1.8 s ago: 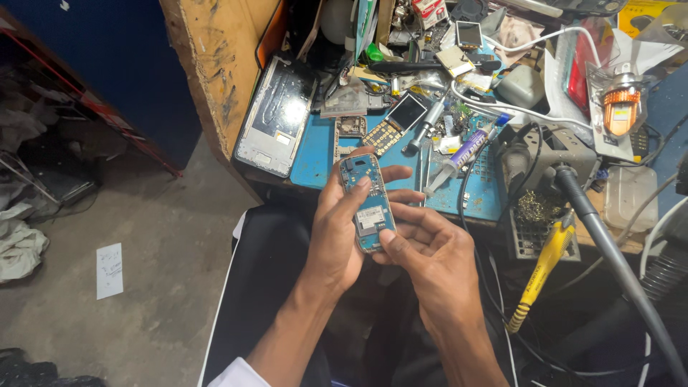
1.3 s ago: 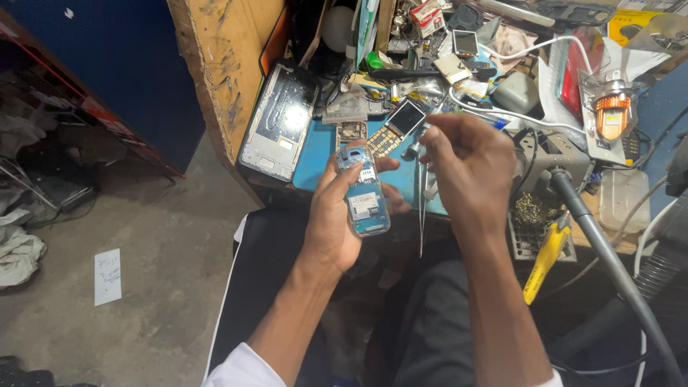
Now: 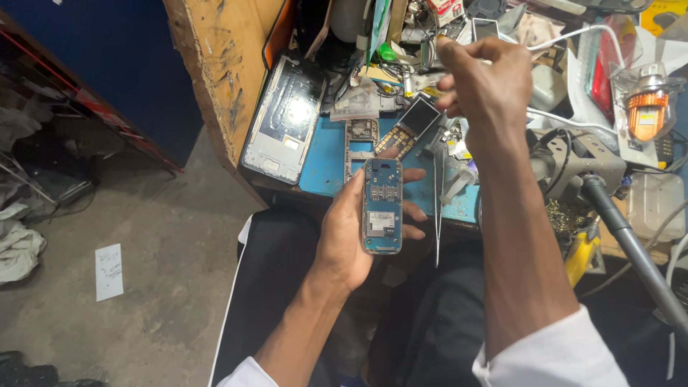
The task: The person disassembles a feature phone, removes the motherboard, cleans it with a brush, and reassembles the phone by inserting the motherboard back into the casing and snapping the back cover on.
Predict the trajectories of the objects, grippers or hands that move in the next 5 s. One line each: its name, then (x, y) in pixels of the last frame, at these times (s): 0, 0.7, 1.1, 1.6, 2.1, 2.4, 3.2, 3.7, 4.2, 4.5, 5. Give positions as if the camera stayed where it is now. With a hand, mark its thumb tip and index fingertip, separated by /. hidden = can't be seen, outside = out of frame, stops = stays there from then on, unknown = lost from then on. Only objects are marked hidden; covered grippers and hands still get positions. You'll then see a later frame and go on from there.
blue phone motherboard: (383, 206) (378, 208) (378, 198) (379, 195) (381, 198) (383, 198) (378, 196) (376, 196) (387, 198) (402, 200) (414, 200)
black toothbrush with red bristles: (437, 92) (469, 185) (471, 207) (477, 209) (459, 210) (442, 218) (435, 217) (440, 219) (501, 197) (458, 199) (490, 181)
left hand: (355, 169)/(395, 150) (362, 171)/(389, 152) (359, 169)/(391, 154) (366, 171)/(392, 152) (373, 174)/(399, 155) (377, 177)/(397, 153) (368, 174)/(388, 149) (364, 172)/(389, 153) (378, 176)/(398, 154) (394, 184)/(406, 158) (408, 203)/(400, 177)
right hand: (447, 44)/(450, 60) (471, 220)/(474, 180) (473, 241)/(483, 212) (483, 239)/(488, 211) (465, 239)/(470, 213) (445, 247)/(451, 216) (439, 244)/(442, 217) (443, 247)/(448, 218) (492, 225)/(485, 205) (416, 234)/(418, 224) (453, 216)/(447, 207)

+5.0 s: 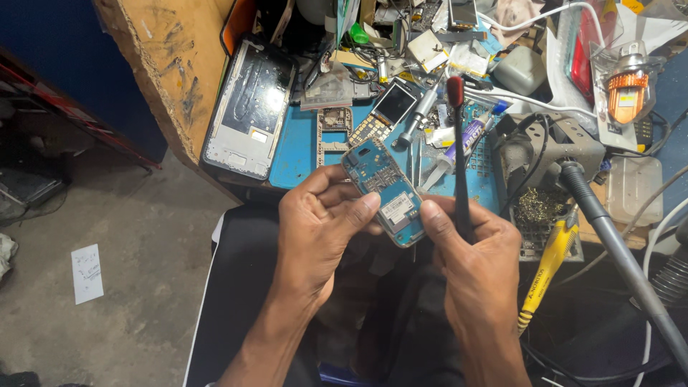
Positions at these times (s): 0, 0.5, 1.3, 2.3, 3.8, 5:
blue phone motherboard: (385, 193) (380, 197) (377, 203) (352, 184) (392, 213) (402, 219)
black toothbrush with red bristles: (460, 172) (463, 169) (451, 179) (440, 196) (430, 177) (465, 159)
left hand: (377, 198)/(370, 170) (369, 196)/(358, 163) (381, 211)/(358, 172) (327, 180)/(368, 168) (374, 192)/(412, 212) (396, 207)/(425, 216)
right hand: (426, 209)/(421, 199) (422, 210)/(424, 195) (418, 220)/(426, 192) (449, 222)/(441, 193) (398, 212)/(401, 196) (420, 191)/(419, 170)

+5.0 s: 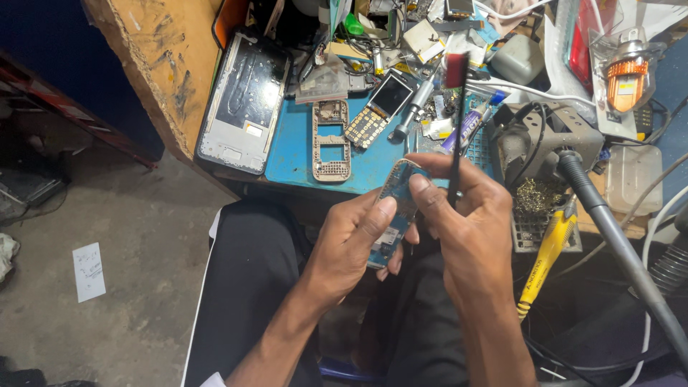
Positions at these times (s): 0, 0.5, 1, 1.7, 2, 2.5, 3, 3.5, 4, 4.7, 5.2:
blue phone motherboard: (393, 213) (389, 215) (389, 215) (361, 188) (356, 183) (356, 183) (363, 183) (367, 186) (369, 191) (353, 190) (326, 178)
black toothbrush with red bristles: (457, 151) (455, 150) (445, 155) (481, 173) (422, 196) (442, 190) (452, 192) (452, 190) (455, 192) (432, 201) (402, 226)
left hand: (387, 201)/(417, 209) (384, 200)/(414, 220) (377, 196)/(410, 209) (334, 174)/(379, 178) (325, 172)/(374, 169) (358, 185)/(364, 157) (343, 173)/(369, 148) (354, 185)/(342, 146) (361, 188)/(343, 154) (336, 170)/(350, 138) (311, 163)/(323, 136)
right hand: (411, 183)/(411, 163) (418, 178)/(405, 168) (426, 176)/(399, 175) (434, 191)/(436, 188) (381, 222)/(380, 213) (403, 209)/(392, 202) (396, 220)/(398, 208) (401, 216)/(403, 198) (402, 217)/(406, 199) (391, 226)/(388, 209) (407, 241)/(405, 224)

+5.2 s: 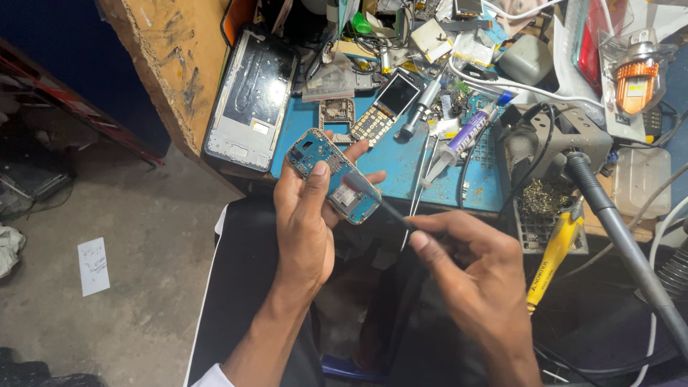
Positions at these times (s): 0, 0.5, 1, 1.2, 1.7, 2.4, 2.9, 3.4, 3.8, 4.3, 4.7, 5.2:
blue phone motherboard: (334, 176) (333, 179) (340, 182) (327, 176) (335, 180) (339, 184) (369, 202) (376, 210) (373, 211) (372, 210) (372, 212) (363, 205)
black toothbrush with red bristles: (409, 225) (420, 214) (419, 215) (417, 223) (419, 226) (423, 232) (422, 214) (429, 211) (428, 210) (430, 211) (423, 210) (409, 214)
left hand: (320, 161)/(331, 134) (319, 161)/(331, 135) (330, 161)/(339, 136) (312, 159)/(322, 132) (321, 161)/(333, 138) (325, 163)/(330, 135) (366, 179)/(370, 141) (378, 191)/(387, 158) (376, 189)/(385, 154) (377, 186)/(387, 155) (377, 188)/(384, 149) (334, 164)/(377, 138)
right hand: (414, 240)/(412, 223) (423, 227)/(427, 208) (422, 228)/(422, 205) (426, 236)/(424, 215) (426, 236)/(424, 220) (429, 245)/(429, 228) (427, 228)/(427, 210) (436, 225)/(436, 209) (435, 224)/(435, 211) (438, 227)/(441, 207) (430, 226)/(433, 206) (415, 229)/(414, 212)

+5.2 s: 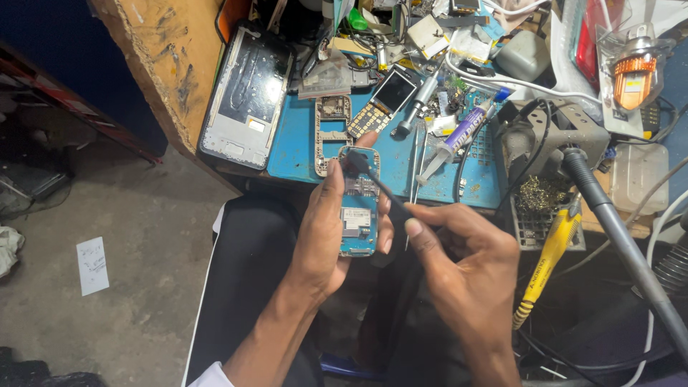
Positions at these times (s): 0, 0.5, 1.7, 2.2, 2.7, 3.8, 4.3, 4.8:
blue phone motherboard: (358, 202) (342, 194) (315, 183) (314, 182) (317, 182) (343, 198) (354, 203) (371, 214)
black toothbrush with red bristles: (404, 211) (390, 233) (386, 269) (397, 260) (405, 259) (410, 250) (420, 238) (421, 226)
left hand: (328, 161)/(372, 134) (309, 156)/(355, 127) (277, 149)/(318, 128) (276, 149)/(314, 126) (274, 148)/(316, 123) (310, 159)/(352, 142) (326, 163)/(365, 148) (348, 171)/(392, 158)
right hand: (411, 226)/(410, 209) (399, 247)/(394, 235) (395, 280)/(391, 258) (405, 274)/(402, 258) (414, 273)/(412, 257) (418, 263)/(416, 248) (427, 251)/(427, 234) (429, 243)/(429, 225)

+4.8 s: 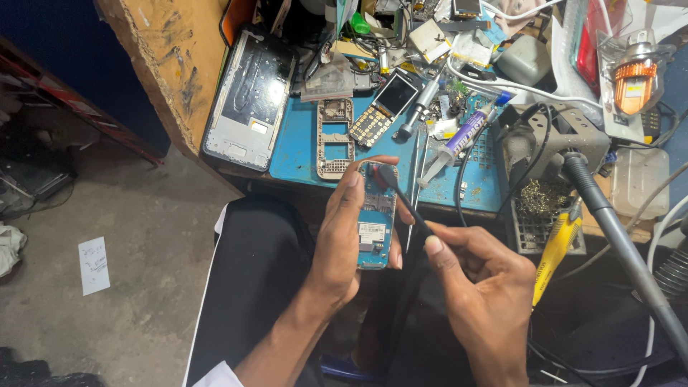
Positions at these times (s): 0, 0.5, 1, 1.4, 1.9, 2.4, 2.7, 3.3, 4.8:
blue phone motherboard: (374, 215) (369, 211) (367, 212) (376, 213) (375, 215) (372, 211) (363, 203) (349, 195) (308, 180)
black toothbrush with red bristles: (424, 227) (412, 234) (419, 236) (430, 218) (415, 229) (431, 217) (421, 228) (399, 253) (396, 259)
left hand: (351, 172)/(395, 159) (342, 168)/(389, 156) (341, 170)/(385, 156) (351, 173)/(393, 159) (349, 172)/(395, 160) (345, 168)/(390, 155) (332, 164)/(376, 148) (315, 158)/(358, 140) (265, 150)/(307, 121)
right hand: (431, 244)/(431, 226) (418, 249)/(416, 232) (427, 251)/(427, 235) (436, 234)/(439, 219) (420, 245)/(420, 225) (437, 236)/(440, 219) (430, 246)/(429, 228) (404, 263)/(402, 247) (405, 275)/(402, 260)

